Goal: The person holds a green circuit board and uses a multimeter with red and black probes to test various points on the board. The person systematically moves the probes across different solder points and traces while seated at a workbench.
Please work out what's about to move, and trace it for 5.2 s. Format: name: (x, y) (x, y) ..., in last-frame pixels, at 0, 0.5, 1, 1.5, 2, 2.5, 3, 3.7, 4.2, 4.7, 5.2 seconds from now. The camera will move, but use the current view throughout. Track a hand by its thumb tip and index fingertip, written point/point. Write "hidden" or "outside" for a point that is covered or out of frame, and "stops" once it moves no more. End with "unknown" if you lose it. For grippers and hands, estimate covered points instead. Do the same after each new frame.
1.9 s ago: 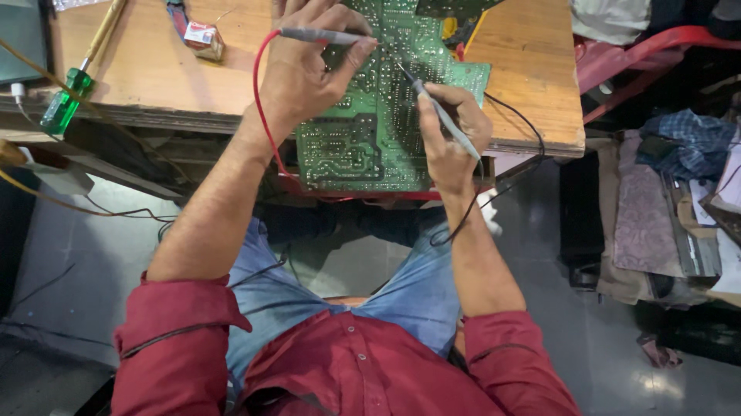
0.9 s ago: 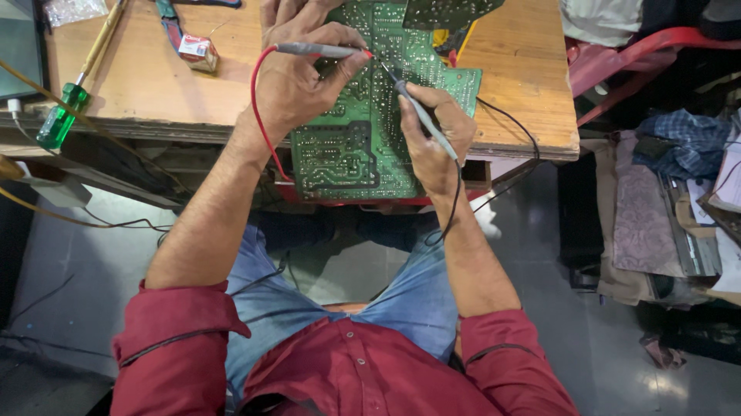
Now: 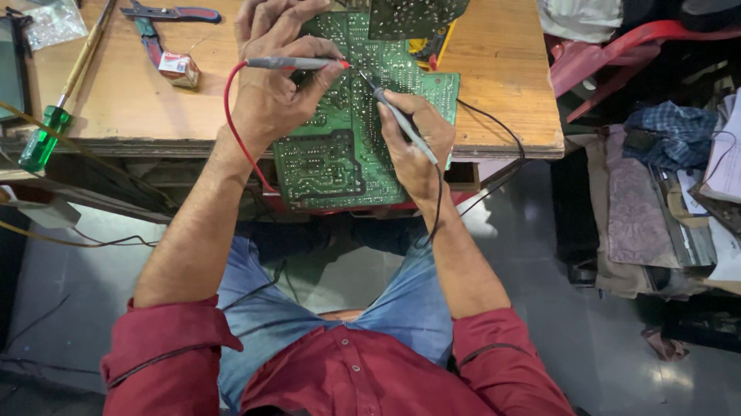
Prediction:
black multimeter probe: (402, 121) (402, 121) (403, 119) (387, 118) (385, 119) (399, 116) stops
right hand: (382, 107)/(387, 93) (381, 107)/(389, 94) (383, 104)/(392, 88) (369, 113)/(375, 88) (369, 114)/(373, 88) (384, 105)/(387, 84) (383, 105)/(385, 84) (383, 105)/(386, 83) (381, 105)/(386, 82) (381, 105)/(385, 83) (383, 109)/(384, 90)

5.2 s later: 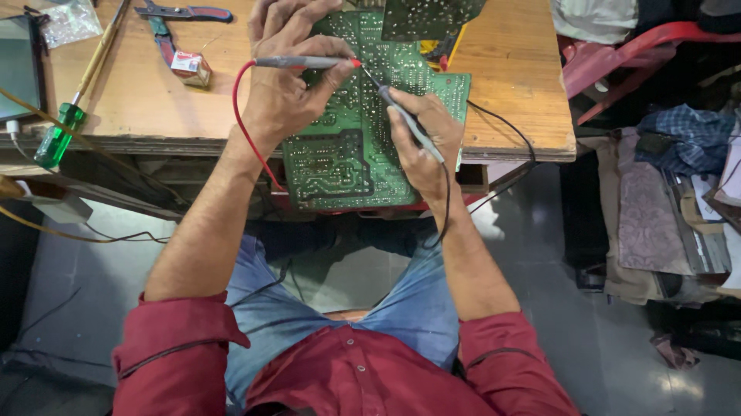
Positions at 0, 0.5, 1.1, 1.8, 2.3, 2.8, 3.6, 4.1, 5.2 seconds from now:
red multimeter probe: (306, 62) (313, 63) (314, 66) (314, 67) (313, 65) (318, 56) (322, 47) (323, 52) (317, 47)

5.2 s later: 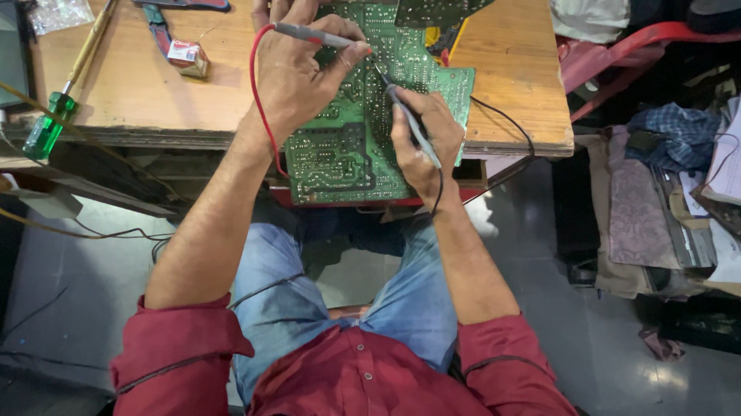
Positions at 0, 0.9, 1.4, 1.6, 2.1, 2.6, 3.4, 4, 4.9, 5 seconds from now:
red multimeter probe: (321, 37) (321, 40) (322, 41) (314, 41) (312, 50) (324, 43) (268, 116) (284, 125) (266, 131) (265, 133)
black multimeter probe: (410, 121) (412, 124) (445, 119) (453, 124) (466, 158) (445, 134) (419, 135) (403, 135) stops
left hand: (363, 53)/(352, 44) (363, 55)/(356, 39) (361, 52)/(354, 38) (358, 53)/(353, 43) (356, 58)/(348, 52) (370, 56)/(368, 44) (295, 93)/(290, 76) (313, 103)/(309, 91) (296, 107)/(295, 95) (293, 109)/(294, 98)
right hand: (398, 107)/(400, 91) (401, 108)/(403, 93) (432, 104)/(439, 83) (441, 103)/(447, 88) (455, 132)/(459, 120) (426, 111)/(435, 97) (396, 113)/(400, 104) (378, 113)/(383, 105) (371, 116)/(373, 108) (371, 118)/(373, 110)

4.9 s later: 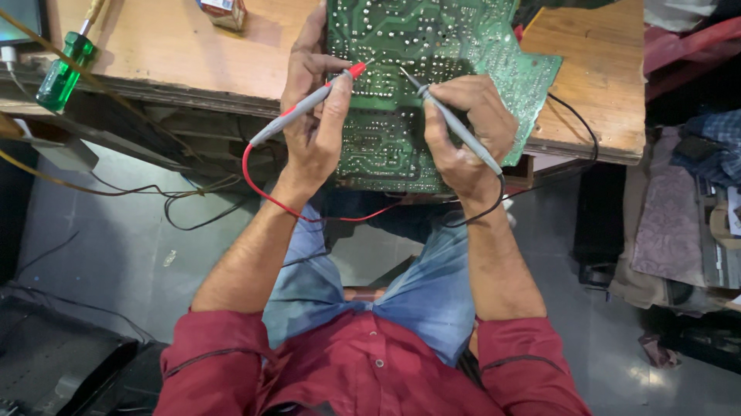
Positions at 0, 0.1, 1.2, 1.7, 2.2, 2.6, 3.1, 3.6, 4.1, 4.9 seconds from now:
left hand: (345, 79)/(344, 65) (341, 82)/(343, 69) (341, 89)/(343, 81) stops

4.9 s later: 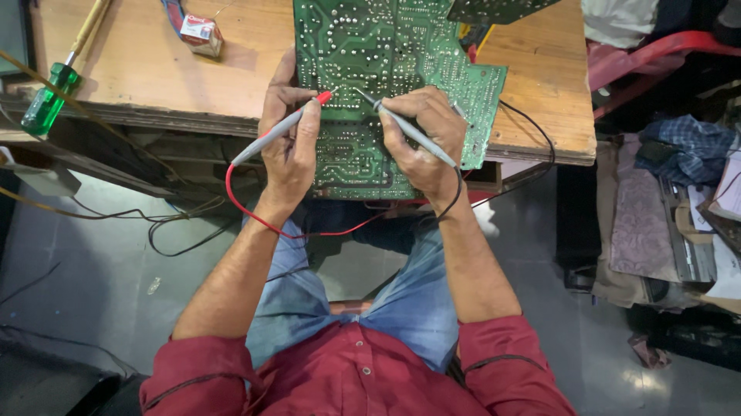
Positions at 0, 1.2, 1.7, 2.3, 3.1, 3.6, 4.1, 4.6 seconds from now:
red multimeter probe: (281, 128) (280, 127) (278, 128) (279, 124) (276, 119) (270, 112) (275, 115) (279, 119)
left hand: (310, 105)/(312, 98) (310, 106)/(313, 99) (307, 106)/(311, 99) (308, 103)/(311, 101) (305, 100)/(308, 97) (302, 93)/(304, 90) (306, 94)/(307, 91) (310, 98)/(314, 96)

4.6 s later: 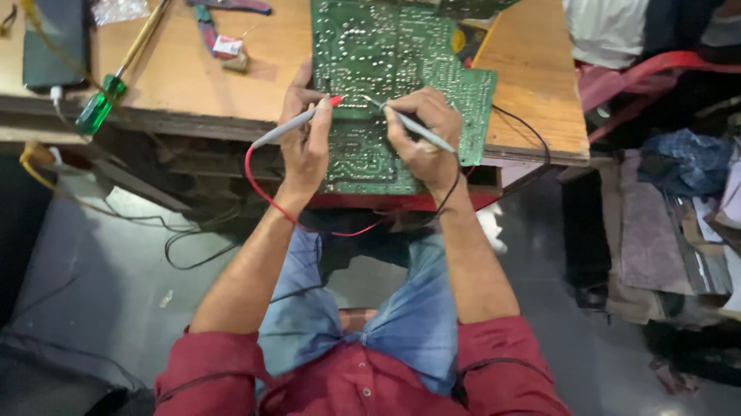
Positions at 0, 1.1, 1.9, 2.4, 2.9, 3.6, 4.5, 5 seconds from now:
red multimeter probe: (295, 121) (285, 131) stops
black multimeter probe: (413, 126) (392, 112) (386, 111) (382, 109) (381, 110) (381, 110) (382, 111) hidden
left hand: (323, 103)/(326, 102) (308, 105)/(309, 102) (309, 106)/(310, 103) (308, 106)/(310, 102) (304, 107)/(307, 103) (304, 106)/(307, 103) (305, 107)/(310, 102) (304, 105)/(311, 99)
right hand: (389, 112)/(391, 109) (367, 100)/(367, 88) (362, 103)/(360, 91) stops

